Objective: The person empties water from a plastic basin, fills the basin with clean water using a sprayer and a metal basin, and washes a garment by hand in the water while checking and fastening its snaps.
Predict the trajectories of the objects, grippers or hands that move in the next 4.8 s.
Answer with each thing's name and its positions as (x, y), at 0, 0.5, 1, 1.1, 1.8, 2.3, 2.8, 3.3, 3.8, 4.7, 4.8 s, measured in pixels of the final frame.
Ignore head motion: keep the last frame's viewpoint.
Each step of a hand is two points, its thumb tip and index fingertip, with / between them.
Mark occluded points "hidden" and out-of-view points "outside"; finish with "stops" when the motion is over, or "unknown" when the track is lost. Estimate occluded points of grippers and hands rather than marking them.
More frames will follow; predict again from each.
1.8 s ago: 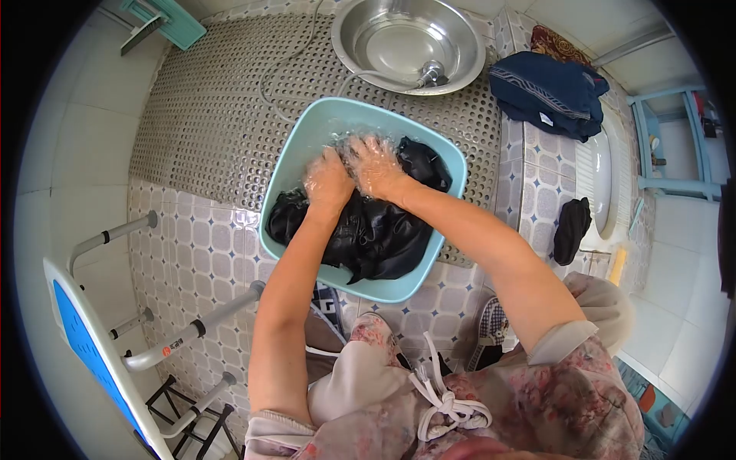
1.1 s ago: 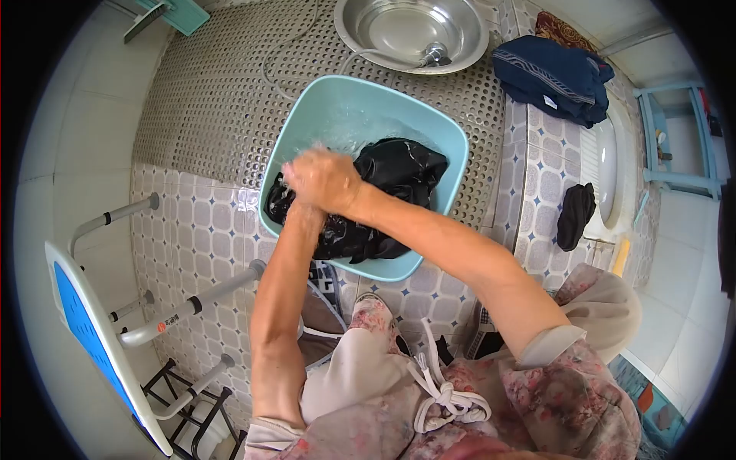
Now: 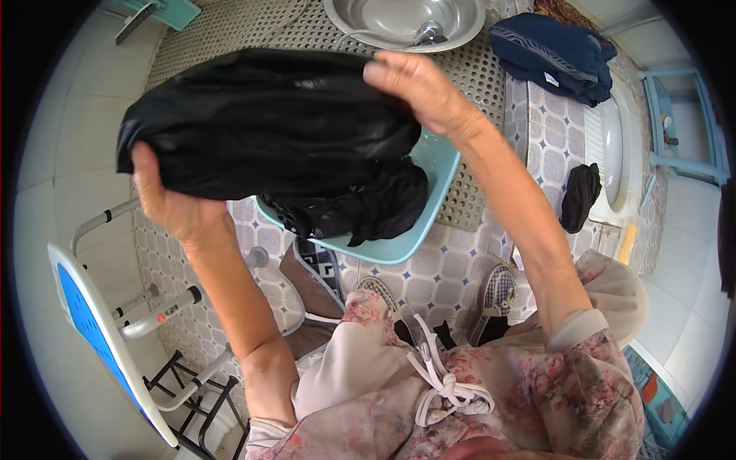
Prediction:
wet black garment: (311, 144) (356, 177) (357, 174) (358, 172) (352, 188) (353, 179) (362, 178) (356, 174) (360, 173) (354, 175) (361, 174)
left hand: (136, 156)/(154, 115) (320, 147)/(294, 116) (341, 128)/(328, 106) (324, 119)/(317, 108) (314, 129)/(331, 128) (303, 132)/(319, 132) (339, 132)/(315, 110) (308, 130)/(308, 134) (276, 156)/(295, 141) (302, 123)/(305, 128) (326, 128)/(294, 118)
right hand: (367, 72)/(358, 83) (366, 131)/(365, 101) (370, 115)/(355, 94) (371, 108)/(358, 95) (308, 86)/(317, 100) (323, 89)/(332, 98) (355, 139)/(354, 119) (380, 130)/(379, 106) (270, 206)/(277, 199) (340, 94)/(351, 93) (343, 119)/(347, 97)

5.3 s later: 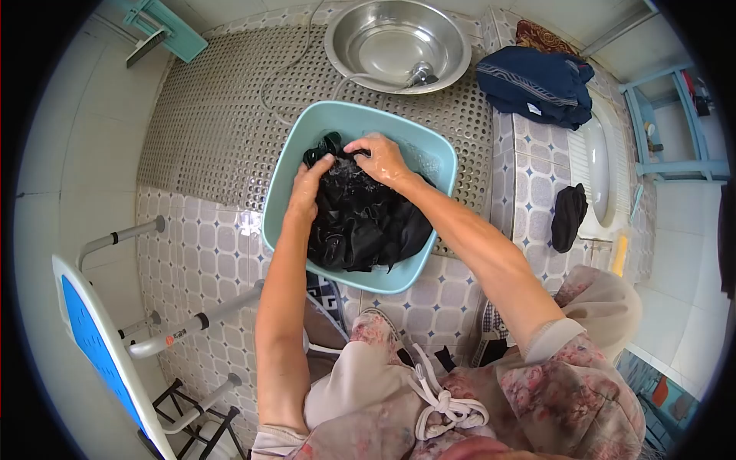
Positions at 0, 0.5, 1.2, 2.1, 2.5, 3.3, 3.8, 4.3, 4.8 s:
wet black garment: (361, 209) (369, 207) (356, 210) (347, 206) (342, 206) (362, 222) (359, 209) (363, 207) (366, 200)
left hand: (327, 156)/(330, 152) (294, 179)/(309, 171) (300, 164)/(310, 166) (282, 165)/(282, 166) (268, 179)/(269, 178) (303, 172)/(320, 170) (322, 153)/(317, 150) (337, 153)/(326, 139) (294, 174)/(318, 163)
right hand: (358, 157)/(352, 151) (273, 216)/(287, 213) (335, 132)/(344, 136) (374, 176)/(378, 140) (382, 165)/(382, 148) (297, 153)/(305, 164) (346, 145)/(354, 136) (359, 160)/(358, 144) (274, 241)/(278, 225)

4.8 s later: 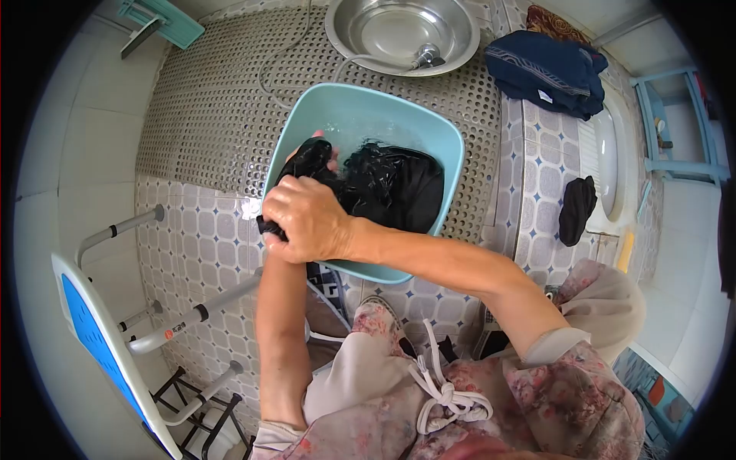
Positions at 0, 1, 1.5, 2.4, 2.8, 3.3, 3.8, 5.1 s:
wet black garment: (368, 187) (363, 199) (362, 197) (349, 185) (336, 156) (360, 187) (386, 173) (379, 172)
left hand: (292, 161)/(318, 148) (335, 160)/(321, 131) (321, 147)/(313, 131) (323, 210)/(287, 149) (279, 167)/(279, 142) (356, 148)/(344, 143) (354, 190)/(335, 164) (328, 164)/(335, 157)
right hand: (271, 233)/(275, 216) (362, 167)/(355, 130) (363, 164)/(365, 135) (371, 122)/(360, 119) (390, 95)/(370, 80) (379, 124)/(367, 72) (464, 90)/(470, 62) (473, 96)/(458, 84)

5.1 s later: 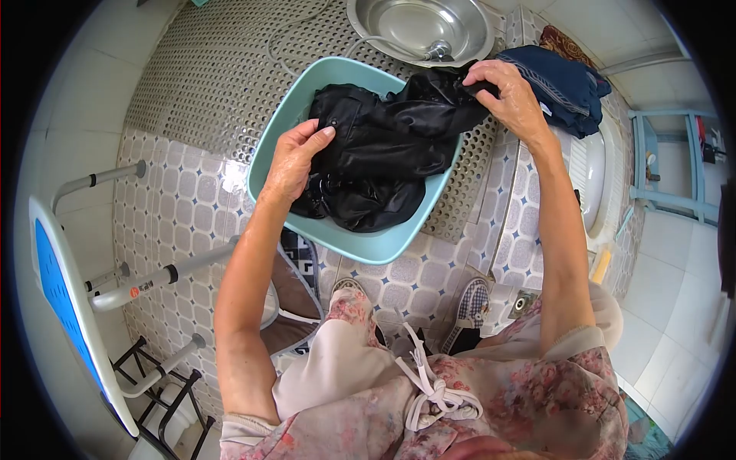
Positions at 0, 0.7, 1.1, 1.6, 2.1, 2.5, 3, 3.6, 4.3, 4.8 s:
wet black garment: (379, 147) (373, 160) (370, 166) (374, 172) (374, 176) (376, 181) (375, 157) (359, 173) stops
left hand: (331, 131)/(338, 126) (367, 109)/(370, 107) (373, 130)/(368, 119) (379, 141)/(370, 125) (381, 153)/(375, 136) (386, 162)/(380, 146) (370, 166)/(366, 157) (369, 146)/(368, 142) (378, 148)/(379, 142) (383, 160)/(380, 145)
right hand: (482, 92)/(471, 78) (394, 123)/(384, 108) (399, 126)/(406, 111) (409, 132)/(416, 124) (401, 143)/(397, 114) (398, 158)/(383, 107) (429, 130)/(414, 99) (402, 156)/(394, 150) (406, 164)/(402, 157) (404, 159)/(396, 148)

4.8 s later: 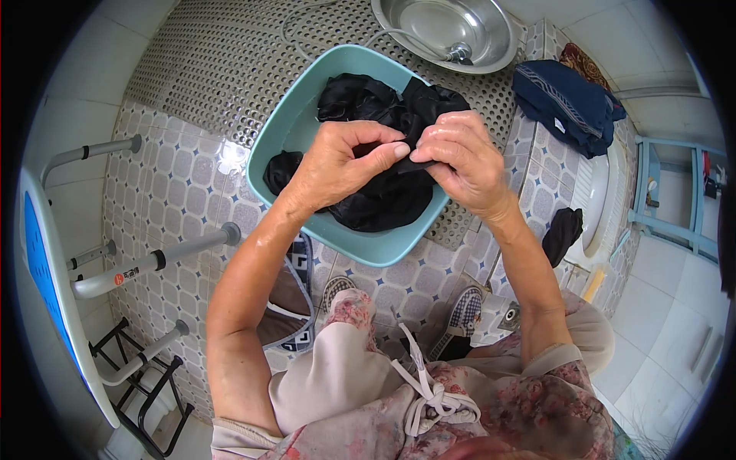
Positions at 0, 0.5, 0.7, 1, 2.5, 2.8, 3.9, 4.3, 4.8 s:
wet black garment: (379, 175) (381, 163) (382, 162) (384, 158) (374, 172) (375, 175) (378, 181) (382, 185) (380, 173)
left hand: (402, 161)/(398, 144) (401, 173)/(395, 148) (401, 171)/(395, 152) (402, 168)/(388, 150) (379, 151)/(375, 143) (383, 154)/(382, 141) (387, 165)/(384, 159) (382, 173)/(392, 155) (374, 170)/(371, 154)
right hand: (423, 163)/(420, 150) (412, 165)/(411, 122) (414, 164)/(402, 122) (419, 161)/(400, 116) (425, 150)/(420, 151) (420, 151)/(414, 149) (409, 166)/(413, 149) (407, 171)/(405, 143) (422, 168)/(418, 145)

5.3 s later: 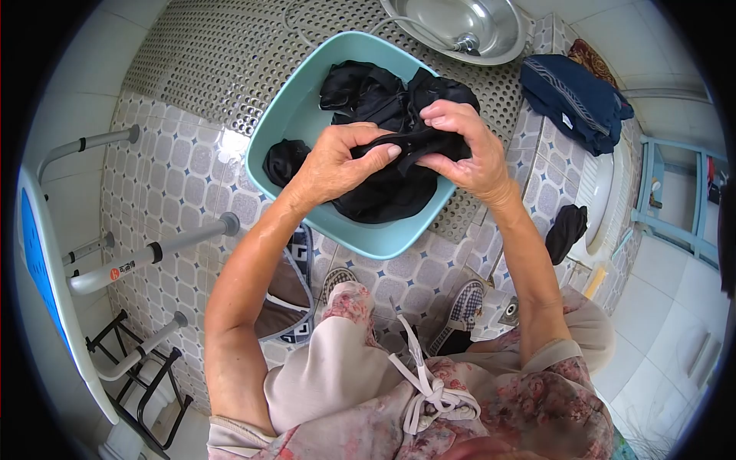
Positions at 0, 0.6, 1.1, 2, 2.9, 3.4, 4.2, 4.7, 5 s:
wet black garment: (385, 167) (388, 159) (394, 157) (393, 134) (388, 154) (392, 138) (363, 160) (375, 151) (354, 166)
left hand: (395, 155)/(395, 148) (394, 134)/(391, 126) (409, 154)/(407, 143) (410, 171)/(408, 147) (383, 149)/(380, 132) (389, 189)/(392, 160) (356, 114)/(354, 93) (350, 172)/(362, 124) (341, 179)/(307, 120)
right hand: (419, 159)/(433, 122) (442, 161)/(441, 149) (438, 158)/(438, 148) (429, 163)/(426, 125) (455, 136)/(453, 116) (437, 139)/(432, 114) (377, 128)/(387, 101) (404, 92)/(415, 75) (359, 167)/(364, 132)

